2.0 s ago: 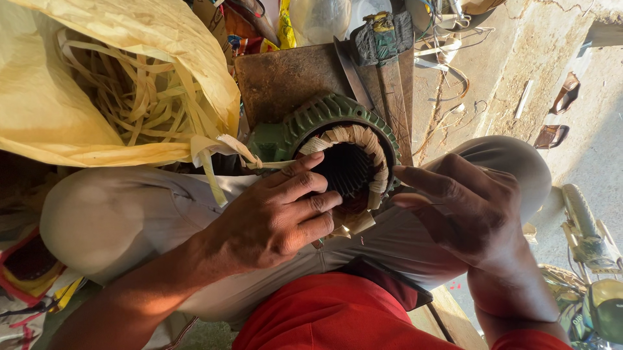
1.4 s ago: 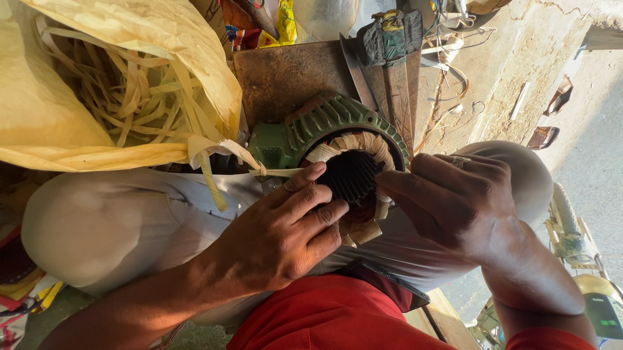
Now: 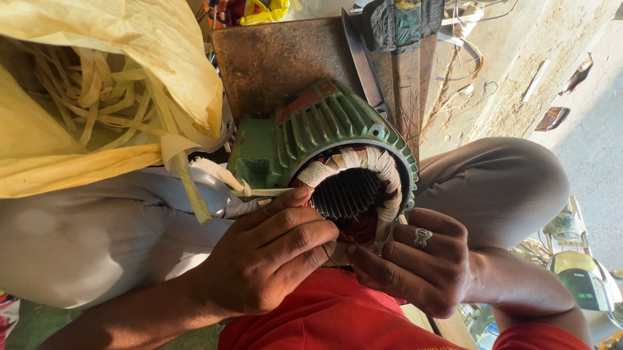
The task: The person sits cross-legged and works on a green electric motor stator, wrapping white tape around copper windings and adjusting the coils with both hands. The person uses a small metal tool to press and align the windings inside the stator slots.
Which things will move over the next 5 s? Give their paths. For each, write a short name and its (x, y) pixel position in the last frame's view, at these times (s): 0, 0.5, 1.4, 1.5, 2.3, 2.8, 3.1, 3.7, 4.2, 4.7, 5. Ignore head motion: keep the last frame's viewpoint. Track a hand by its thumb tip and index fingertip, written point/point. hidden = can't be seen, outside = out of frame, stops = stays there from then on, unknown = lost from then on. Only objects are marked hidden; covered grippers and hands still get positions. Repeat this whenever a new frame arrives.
white cotton tape strip: (401, 220) (390, 212) hidden hidden hidden hidden hidden (330, 209) stops
left hand: (329, 254)/(330, 243) (331, 248)/(334, 242) (351, 253)/(351, 252) (351, 250)/(349, 254) (340, 242)/(335, 257) (329, 257)/(318, 260) (334, 250)/(323, 247) (335, 242)/(309, 232) (334, 226)/(331, 227) (334, 233)/(332, 228) (326, 221)/(334, 226)
right hand: (352, 263)/(354, 246) (350, 264)/(353, 251) (370, 239)/(368, 247) (372, 238)/(368, 246) (369, 240)/(366, 247) (354, 247)/(358, 252) (350, 239)/(357, 248) (347, 241)/(363, 244) (350, 243)/(360, 242) (349, 230)/(353, 237) (355, 242)/(358, 231)

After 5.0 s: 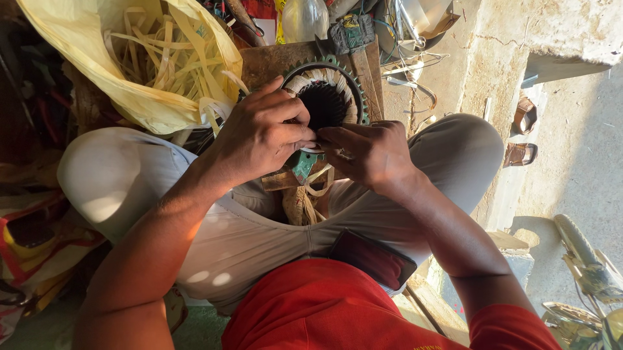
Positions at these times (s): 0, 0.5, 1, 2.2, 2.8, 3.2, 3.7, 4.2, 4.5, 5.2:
white cotton tape strip: (319, 187) (319, 187) (319, 187) (319, 187) (319, 187) (319, 187) (319, 187) (345, 185) (362, 183) (404, 180)
thin copper wire: hidden hidden hidden hidden hidden (346, 134) (344, 134) (340, 124) (337, 119) (339, 139)
left hand: (303, 139)/(308, 139) (303, 132)/(303, 132) (301, 121)/(296, 124) (300, 142)/(299, 145) (305, 155)/(305, 149) (303, 144)/(309, 146) (315, 175)/(312, 155) (329, 168)/(324, 157) (322, 161)/(323, 156) (325, 165)/(331, 164)
right hand: (324, 150)/(323, 134) (320, 147)/(326, 133) (325, 145)/(331, 134) (318, 150)/(323, 146) (324, 157)/(326, 141) (350, 154)/(357, 123) (356, 132)/(351, 118) (349, 119)/(343, 107) (349, 117)/(342, 109) (358, 140)/(351, 124)

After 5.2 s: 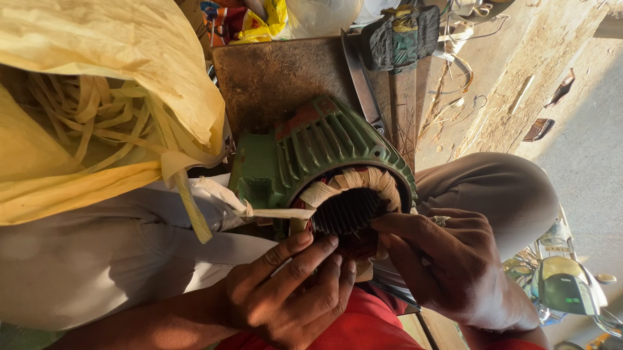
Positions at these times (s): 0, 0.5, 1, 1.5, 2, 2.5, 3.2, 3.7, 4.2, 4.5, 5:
white cotton tape strip: (414, 211) (422, 227) (430, 245) (421, 253) (425, 248) (410, 252) (415, 254) (416, 247) (418, 240) (419, 236) (410, 228)
thin copper wire: (362, 230) (367, 238) (361, 257) (350, 310) (355, 293) (348, 283) (350, 299) (355, 280) hidden hidden hidden
left hand: (341, 269)/(348, 265) (356, 283)/(339, 283) (337, 291)/(348, 296) (327, 288)/(340, 296) (331, 294)/(331, 291) (338, 299)/(333, 290) (326, 308)/(336, 298) (330, 307)/(337, 299) (349, 310)/(334, 291) (346, 266)/(351, 249) (369, 232)/(379, 220)
right hand: (388, 237)/(383, 218) (400, 245)/(397, 229) (420, 261)/(414, 243) (372, 298)/(367, 288) (382, 289)/(373, 269) (362, 285)/(363, 272) (363, 283)/(357, 279) (375, 284)/(367, 248) (365, 283)/(368, 247) (369, 266)/(376, 257) (365, 247)/(374, 254)

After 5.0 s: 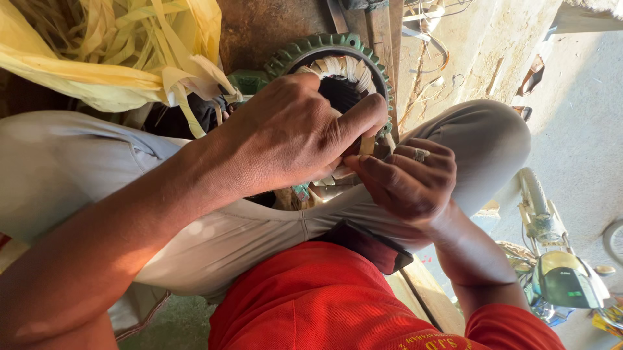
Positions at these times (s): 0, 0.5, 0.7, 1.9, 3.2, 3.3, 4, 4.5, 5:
white cotton tape strip: (390, 143) (386, 141) (384, 143) (382, 139) (320, 176) stops
left hand: (354, 144)/(360, 120) (344, 153)/(352, 108) (337, 158)/(351, 113) (320, 166)/(315, 168) (318, 123)/(332, 127) (319, 116)/(354, 112) (315, 166)/(349, 127) (311, 132)/(329, 121) (310, 145)/(313, 136)
right hand: (351, 164)/(359, 158) (360, 166)/(346, 152) (349, 166)/(343, 154) (353, 150)/(352, 147) (342, 146)/(341, 131) (339, 142)/(346, 126) (329, 143)/(331, 138) (322, 139)/(320, 129) (317, 136)/(322, 129)

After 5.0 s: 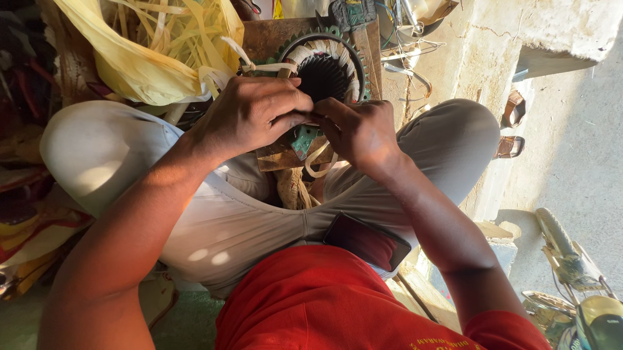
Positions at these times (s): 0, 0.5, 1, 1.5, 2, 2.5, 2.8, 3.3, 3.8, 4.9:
white cotton tape strip: (320, 163) (320, 163) (320, 163) (320, 163) (320, 163) (320, 163) (320, 163) (322, 160) (321, 160) (346, 137)
left hand: (307, 119)/(307, 105) (294, 118)/(307, 126) (308, 137)/(314, 117) (302, 128)/(306, 121) (304, 123)/(308, 120) (315, 137)/(306, 121) (310, 121)/(312, 119) (312, 131)/(317, 125) (310, 132)/(315, 126) (318, 127)/(326, 116)
right hand: (313, 118)/(316, 110) (318, 138)/(317, 120) (323, 144)/(324, 118) (336, 127)/(324, 117) (333, 125)/(327, 116) (327, 125)/(323, 116) (329, 132)/(330, 111) (334, 127)/(324, 112) (332, 130)/(323, 115) (364, 150)/(379, 109)

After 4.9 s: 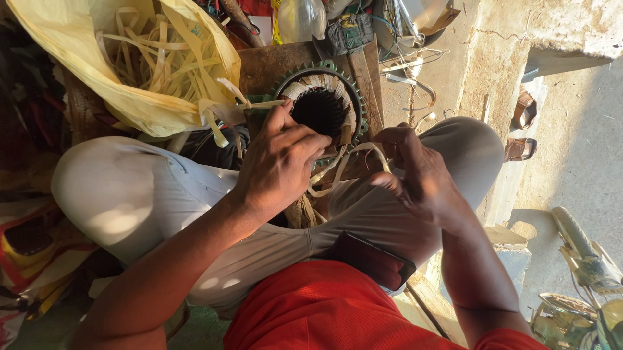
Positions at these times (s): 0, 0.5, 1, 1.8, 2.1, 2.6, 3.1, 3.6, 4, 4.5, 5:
white cotton tape strip: (349, 158) (328, 180) (331, 161) (382, 109) (387, 118) (389, 131) (387, 132) (373, 128) (357, 148) (336, 172) (336, 172)
thin copper wire: hidden hidden hidden (350, 127) (357, 137) (349, 153) (340, 169) (336, 150) hidden hidden hidden
left hand: (319, 152)/(327, 142) (321, 157)/(323, 148) (316, 157)/(317, 151) (332, 168)/(326, 170) (330, 182)/(328, 183) (329, 176)/(332, 178) (323, 186)/(332, 180) (326, 158)/(327, 160) (325, 148)/(324, 146) (315, 129)/(333, 102) (319, 127)/(336, 101)
right hand: (365, 176)/(379, 134) (340, 166)/(332, 150) (339, 163)/(349, 131) (368, 127)/(370, 109) (372, 142)/(374, 122) (363, 176)/(343, 154) (354, 173)/(345, 158) (345, 164)/(340, 149) (351, 147)/(347, 132) (340, 138)/(337, 128) (334, 137)/(335, 128)

